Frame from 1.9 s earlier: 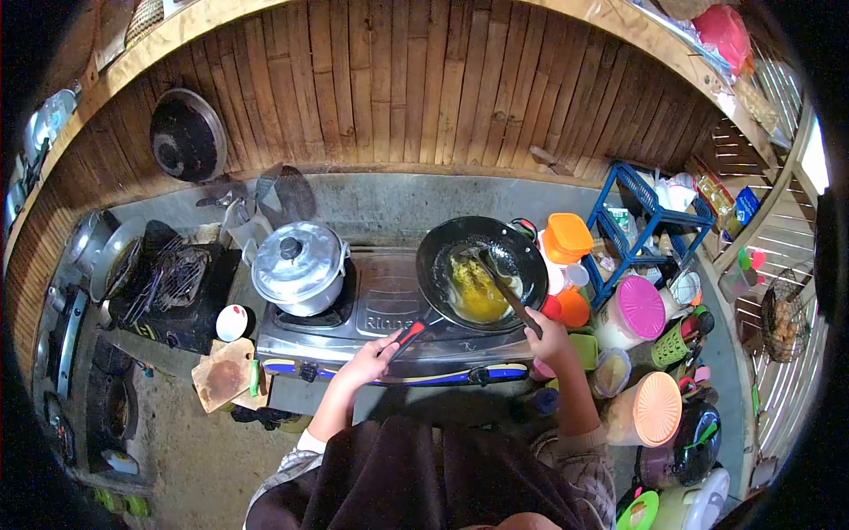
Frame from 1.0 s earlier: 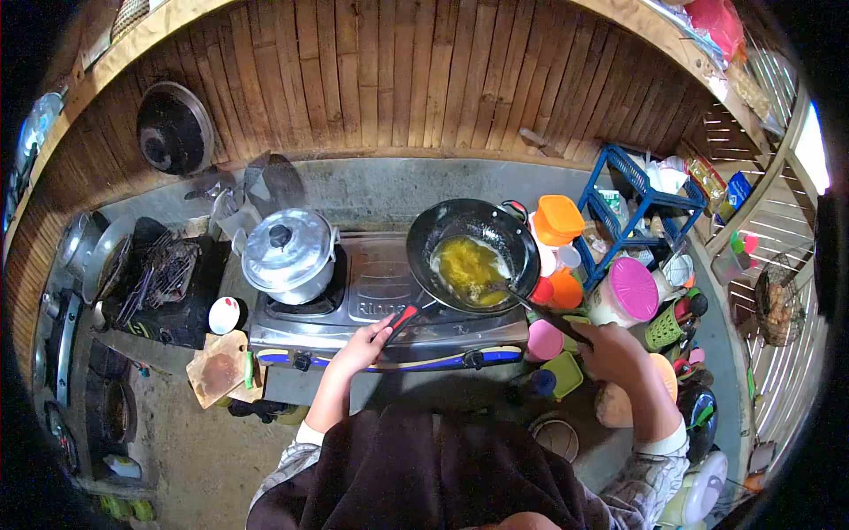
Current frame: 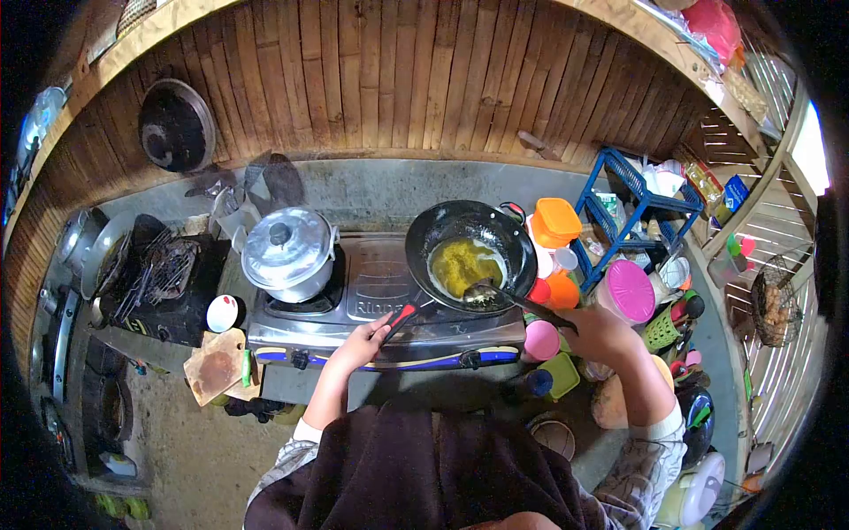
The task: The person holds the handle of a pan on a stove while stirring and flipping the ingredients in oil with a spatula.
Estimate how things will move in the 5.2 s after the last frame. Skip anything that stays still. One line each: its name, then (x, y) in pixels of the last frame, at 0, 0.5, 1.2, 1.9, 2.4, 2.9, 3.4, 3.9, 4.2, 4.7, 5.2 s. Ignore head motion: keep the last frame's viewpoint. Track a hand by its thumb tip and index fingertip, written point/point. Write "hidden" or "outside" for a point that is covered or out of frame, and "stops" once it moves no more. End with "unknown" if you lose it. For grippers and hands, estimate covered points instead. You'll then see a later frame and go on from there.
metal spatula with dark wooden handle: (521, 303) (482, 261) (520, 298) (502, 291) (493, 262) (529, 294) (544, 310) (542, 309) (531, 303) (496, 279) (500, 273)
right hand: (566, 329)/(558, 308) (517, 293)/(515, 275) (560, 323)/(556, 304) (543, 317)/(535, 299) (520, 292)/(519, 275) (570, 321)/(564, 300) (600, 338)/(588, 316) (595, 337)/(584, 315) (582, 333)/(572, 312) (532, 311)/(527, 290) (531, 306)/(528, 285)

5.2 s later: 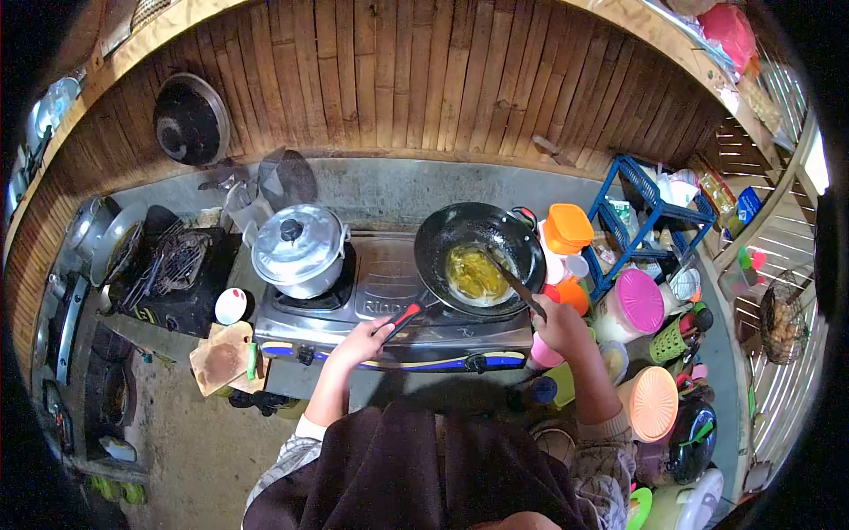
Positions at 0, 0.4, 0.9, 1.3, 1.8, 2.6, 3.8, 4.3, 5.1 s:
metal spatula with dark wooden handle: (509, 278) (533, 315) (532, 317) (502, 294) (505, 296) (529, 326) (531, 318) (527, 317) (513, 292)
left hand: (392, 325)/(392, 315) (394, 324)/(395, 315) (385, 317)/(390, 327) (372, 322)/(375, 331) (423, 324)/(422, 315) stops
right hand: (538, 312)/(537, 291) (573, 349)/(571, 327) (566, 353)/(567, 330) (527, 332)/(531, 307) (533, 334)/(536, 321) (564, 366)/(571, 354) (585, 352)/(583, 348) (575, 351)/(572, 348) (539, 335)/(543, 324)

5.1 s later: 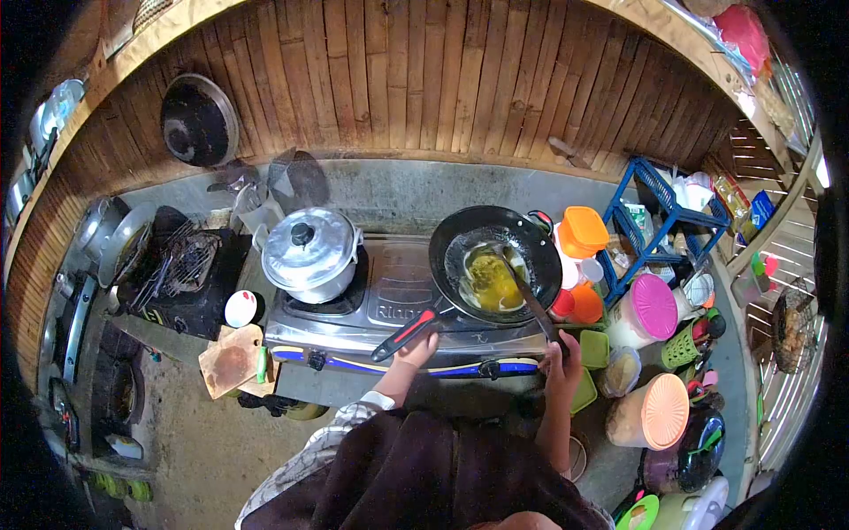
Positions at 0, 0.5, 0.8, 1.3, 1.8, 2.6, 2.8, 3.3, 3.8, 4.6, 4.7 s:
metal spatula with dark wooden handle: (529, 299) (557, 324) (565, 344) (569, 348) (548, 328) (530, 303) (540, 311) (568, 343) (573, 346) (542, 319) (530, 309)
right hand: (555, 343)/(559, 332) (599, 366)/(598, 358) (622, 382)/(615, 379) (635, 390)/(626, 383) (607, 367)/(601, 362) (565, 349)/(567, 338) (584, 360)/(579, 353) (623, 381)/(619, 373) (635, 388)/(630, 378) (573, 362)/(577, 350) (556, 363)/(562, 348)

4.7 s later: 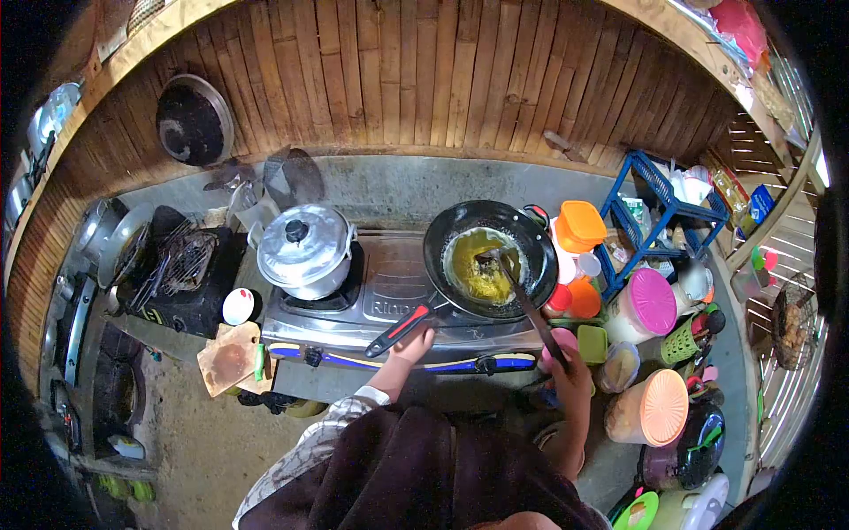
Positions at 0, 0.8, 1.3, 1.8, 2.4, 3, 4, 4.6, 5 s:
metal spatula with dark wooden handle: (525, 303) (557, 334) (539, 319) (519, 294) (563, 327) (544, 313) (556, 314) (572, 340) (573, 342)
right hand: (552, 359)/(558, 343) (610, 372)/(608, 367) (591, 366)/(590, 360) (555, 344)/(558, 331) (613, 364)/(610, 359) (603, 352)/(599, 349) (608, 357)/(608, 349) (629, 379)/(629, 370) (635, 385)/(636, 377)

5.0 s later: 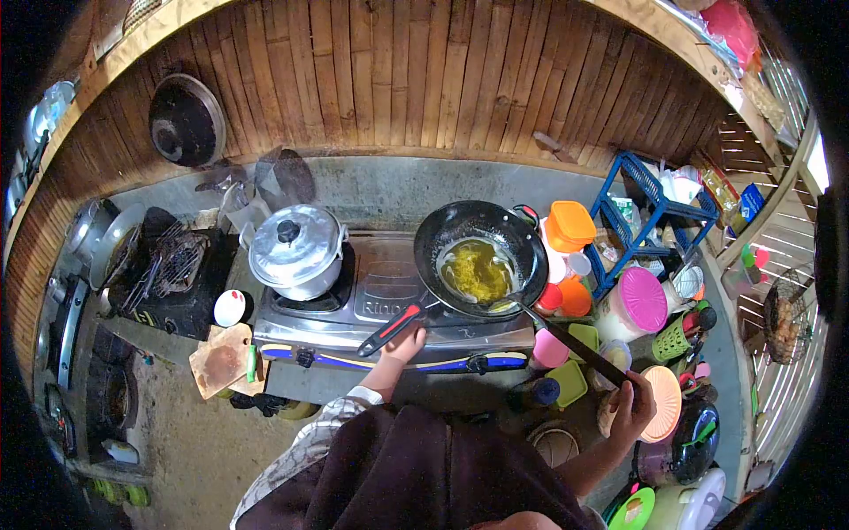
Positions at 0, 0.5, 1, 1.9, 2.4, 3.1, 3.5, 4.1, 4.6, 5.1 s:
metal spatula with dark wooden handle: (564, 339) (563, 339) (533, 316) (527, 302) (558, 332) (561, 338) (524, 315) (510, 295) (529, 323) (543, 342)
right hand: (627, 380)/(628, 373) (623, 377)/(625, 368) (580, 360)/(583, 349) (562, 350)/(564, 336) (621, 367)/(617, 359) (625, 377)/(624, 370) (582, 358)/(579, 349) (537, 342)/(542, 327) (573, 369)/(573, 356) (591, 392)/(593, 380)

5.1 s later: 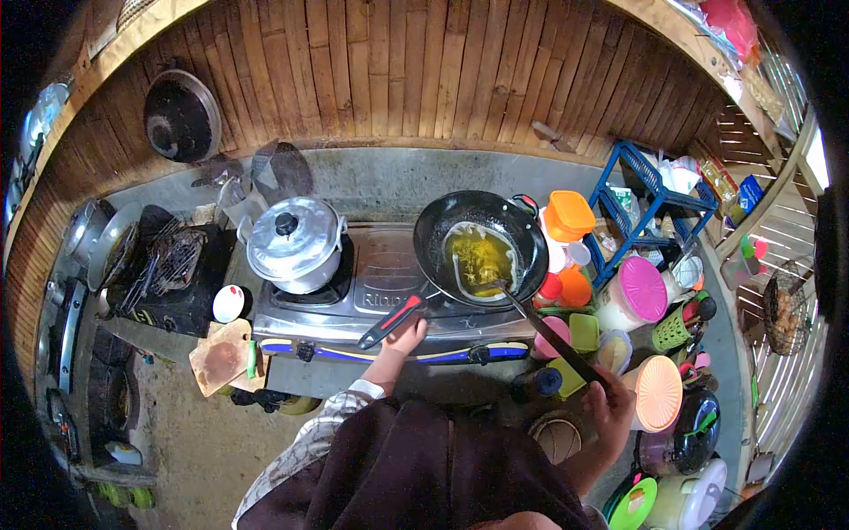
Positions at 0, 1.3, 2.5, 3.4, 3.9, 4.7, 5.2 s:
metal spatula with dark wooden handle: (545, 331) (541, 311) (504, 259) (526, 295) (556, 310) (503, 262) (523, 272)
left hand: (423, 318)/(420, 309) (423, 316)/(418, 310) (375, 319)/(374, 310) (392, 300)/(412, 315) (398, 293)/(423, 310) stops
right hand: (594, 381)/(596, 369) (587, 352)/(586, 339) (526, 300)/(531, 278) (559, 337)/(560, 313) (595, 355)/(594, 329) (530, 302)/(528, 283) (553, 311)/(554, 292)

